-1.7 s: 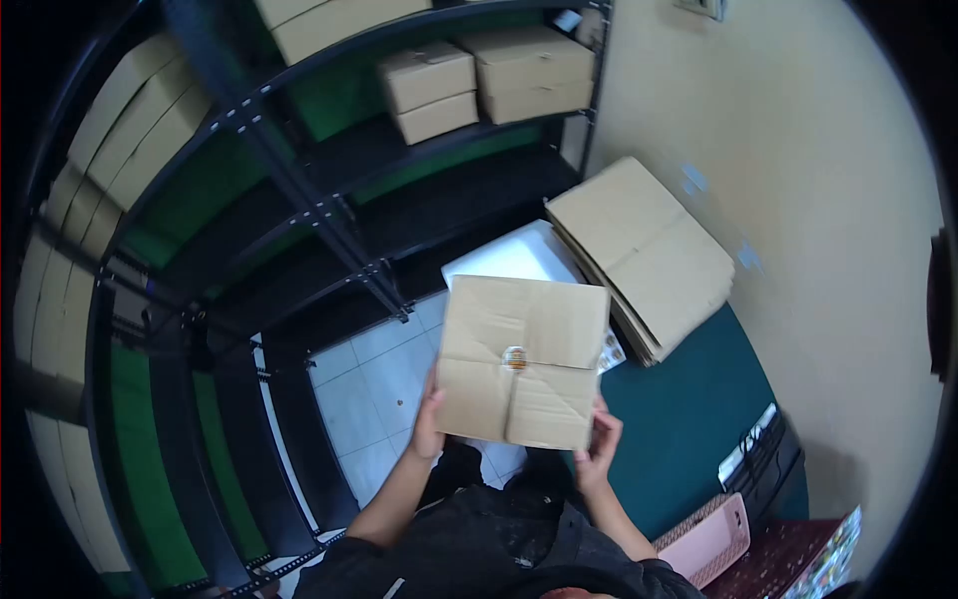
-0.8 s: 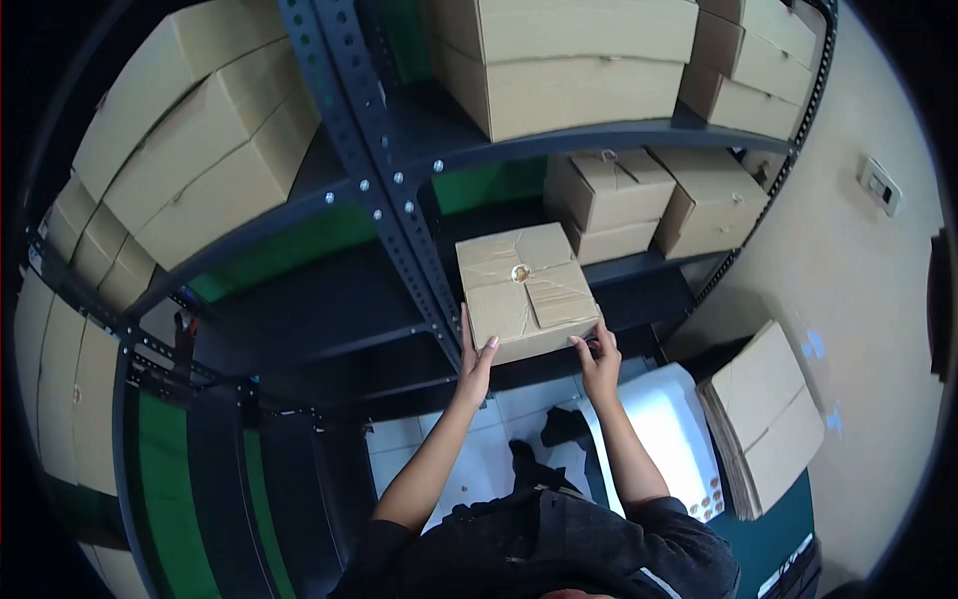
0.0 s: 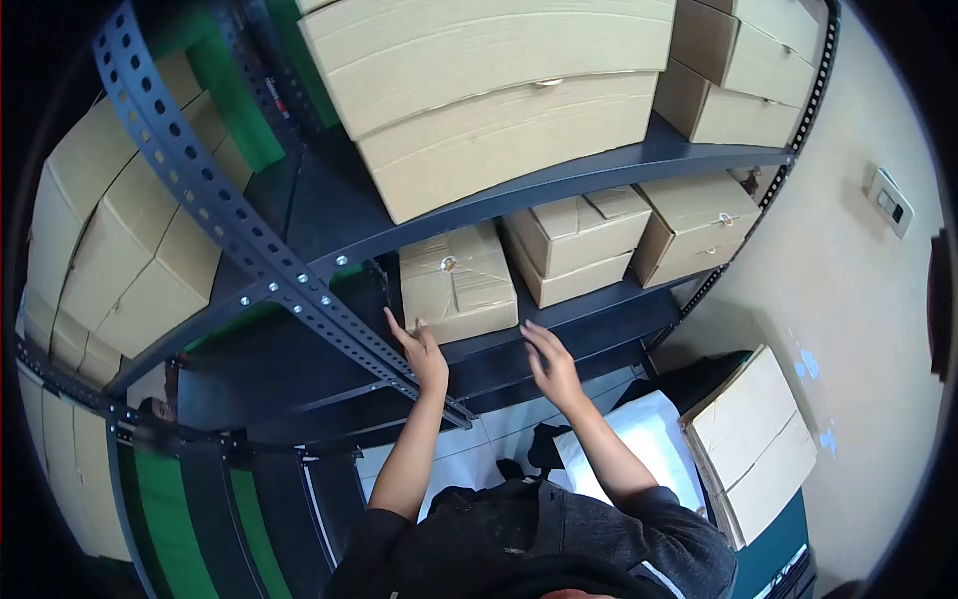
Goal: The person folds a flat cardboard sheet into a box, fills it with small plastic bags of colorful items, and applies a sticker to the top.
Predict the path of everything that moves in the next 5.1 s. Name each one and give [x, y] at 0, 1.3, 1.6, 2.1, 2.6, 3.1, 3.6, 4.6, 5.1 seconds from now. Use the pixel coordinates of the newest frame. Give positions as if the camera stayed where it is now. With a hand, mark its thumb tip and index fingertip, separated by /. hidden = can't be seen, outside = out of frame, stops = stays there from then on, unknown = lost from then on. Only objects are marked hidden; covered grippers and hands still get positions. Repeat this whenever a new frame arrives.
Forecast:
foldable brown cardboard box: [753, 440] [731, 476] [581, 502] [660, 568] outside outside outside outside outside
left hand: [419, 322]/[392, 309] [616, 501]/[630, 486] [585, 523]/[602, 523] [623, 578]/[631, 588] outside outside outside [780, 569]/[790, 559] [785, 580]/[790, 568]
right hand: [533, 354]/[532, 329] [671, 571]/[683, 567] outside outside outside outside outside outside unknown

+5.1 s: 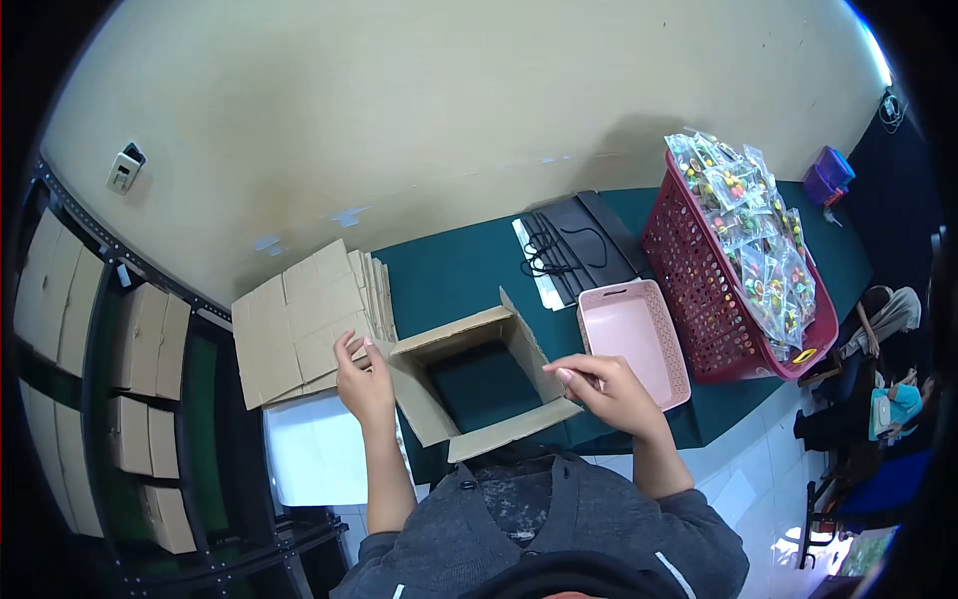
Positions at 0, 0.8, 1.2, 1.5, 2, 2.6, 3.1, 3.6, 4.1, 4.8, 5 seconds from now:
foldable brown cardboard box: [479, 382] [482, 384] [503, 364] [509, 368] [485, 359] [472, 384] [481, 381] [467, 389] stops
left hand: [367, 346]/[355, 337] [409, 412]/[398, 389] [443, 418]/[467, 401] [462, 446]/[471, 406] [444, 390]/[422, 356] [490, 394]/[474, 340] [489, 379]/[493, 321] [480, 363]/[479, 324] [465, 336]/[463, 303] [463, 341]/[471, 318] [465, 350]/[473, 328]
right hand: [558, 384]/[543, 363] [492, 331]/[471, 293] [526, 283]/[526, 237] [561, 272]/[563, 249] [528, 353]/[532, 304] [534, 400]/[527, 354] [586, 362]/[571, 326] [508, 324]/[491, 303] [499, 357]/[489, 323] [500, 382]/[488, 352] [501, 362]/[490, 335]

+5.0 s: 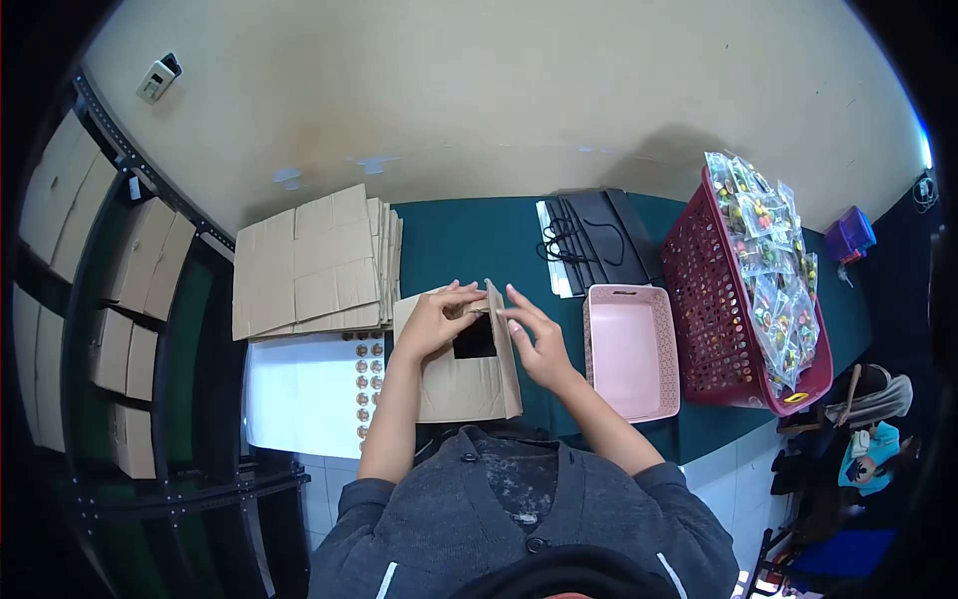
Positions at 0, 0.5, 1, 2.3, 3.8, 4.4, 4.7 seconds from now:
foldable brown cardboard box: [458, 356] [456, 357] [458, 358] [461, 305] [486, 310] [499, 345] [496, 358]
left hand: [471, 314]/[483, 294] [466, 292]/[476, 272] [477, 310]/[489, 287] [361, 334]/[383, 316] [468, 373]/[463, 344] [465, 410]/[457, 402] [474, 408]/[467, 374]
right hand: [506, 333]/[500, 304] [503, 371]/[485, 312] [471, 379]/[470, 330] [602, 283]/[568, 255] [515, 376]/[528, 312] [499, 333]/[501, 293] [503, 312]/[505, 309]

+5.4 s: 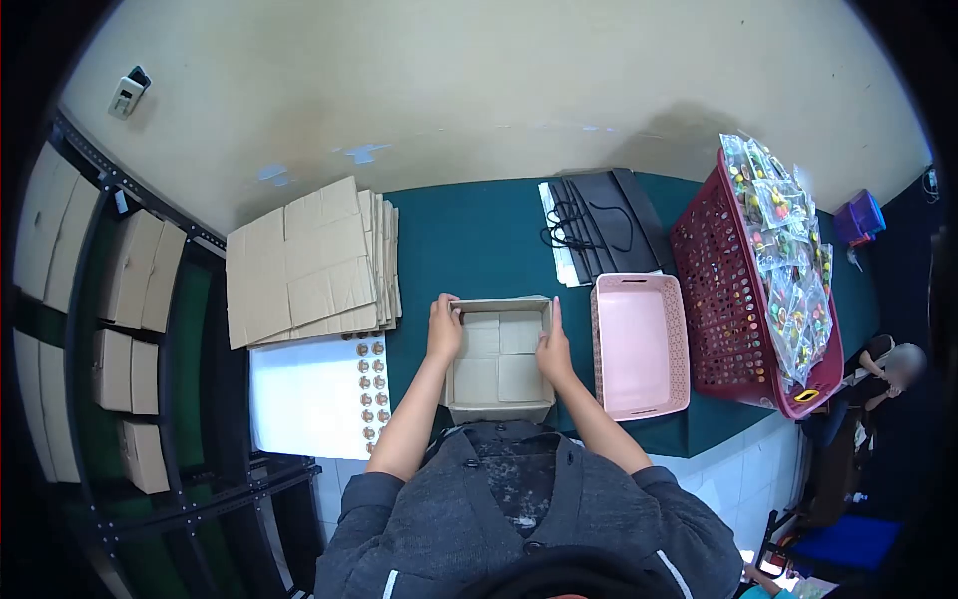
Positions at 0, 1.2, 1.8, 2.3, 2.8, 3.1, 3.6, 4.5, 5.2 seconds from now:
foldable brown cardboard box: [500, 356] [498, 329] stops
clear bag of colorful items: hidden [808, 356] [823, 389] [510, 320] [513, 339] [512, 339] [519, 343] [533, 348] [548, 360]
left hand: [455, 309]/[453, 301] [536, 327]/[539, 289] [532, 335]/[535, 301] [526, 347]/[526, 314] [501, 335]/[513, 330] [507, 339]/[518, 326] [532, 376]/[526, 335] [543, 374]/[538, 333] [500, 339]/[510, 324]
right hand: [543, 338]/[558, 298] [807, 379]/[829, 380] [823, 405]/[856, 403] [599, 309]/[596, 276] [528, 337]/[513, 322] [530, 336]/[511, 317] [536, 341]/[522, 322] [549, 341]/[541, 321] [569, 349]/[542, 346]

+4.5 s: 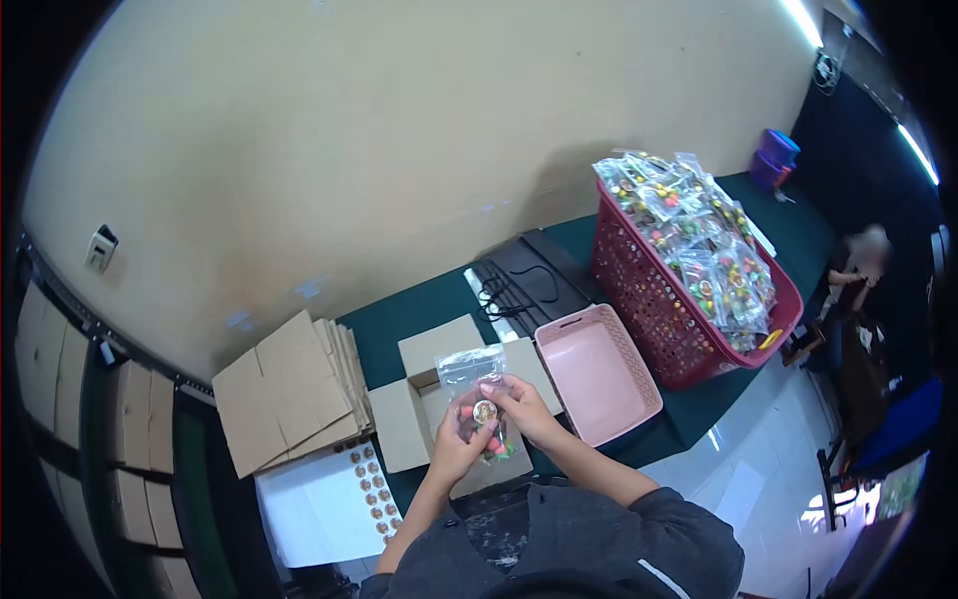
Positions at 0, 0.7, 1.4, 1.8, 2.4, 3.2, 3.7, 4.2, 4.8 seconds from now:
clear bag of colorful items: [479, 404] [496, 409] [476, 436] [452, 384] [473, 411] [469, 400] [469, 430] [453, 413] [448, 415]
left hand: [491, 421]/[478, 391] [447, 404]/[454, 391] [447, 408]/[466, 398] [444, 401]/[447, 381] [453, 409]/[465, 389] [469, 411]/[459, 395] [458, 422]/[463, 419] [459, 425]/[421, 415] [464, 436]/[454, 413]
right hand: [486, 393]/[477, 381] [505, 394]/[485, 400] [482, 391]/[475, 398] [480, 386]/[471, 374] [487, 373]/[472, 385] [475, 397]/[464, 390] [482, 418]/[479, 424] [469, 424]/[468, 410] [671, 264]/[686, 248]

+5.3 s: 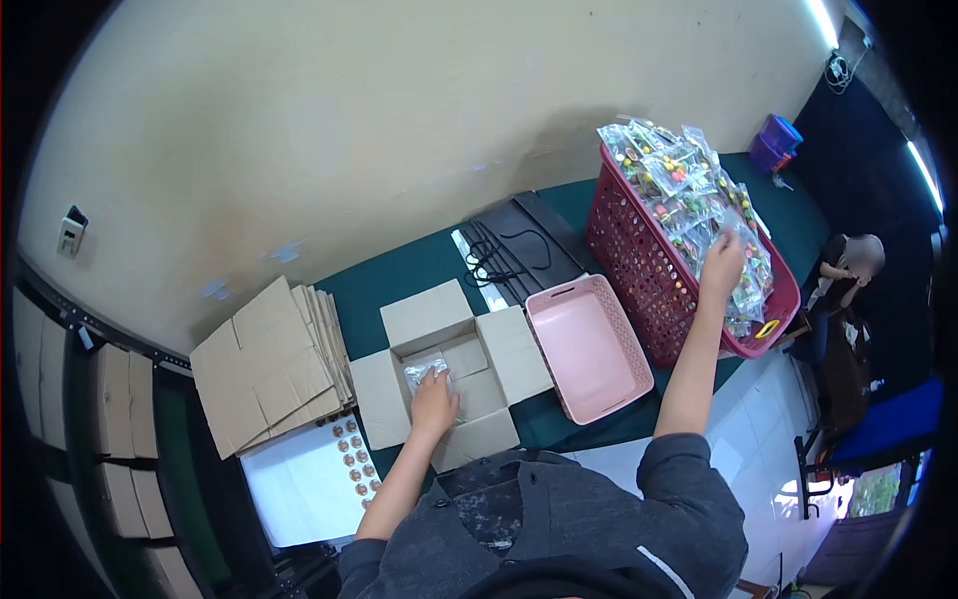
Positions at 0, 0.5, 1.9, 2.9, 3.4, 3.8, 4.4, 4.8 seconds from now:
clear bag of colorful items: [430, 383] [406, 399] stops
clear bag of colorful items: [733, 247] [471, 352] [450, 378] [457, 383] [456, 404] [442, 376] [457, 399] [473, 371]
left hand: [459, 396]/[446, 372] [511, 406]/[464, 341] [464, 397]/[445, 374] [452, 393]/[446, 374] [436, 392]/[445, 389] [430, 399]/[419, 371] [442, 413]/[454, 395] [459, 410]/[432, 372]
right hand: [712, 239]/[726, 230] [490, 350]/[487, 312] [457, 382]/[449, 374] [463, 372]/[451, 366] [471, 380]/[457, 387] [463, 388]/[447, 372] [481, 385]/[468, 389] [493, 359]/[477, 352]

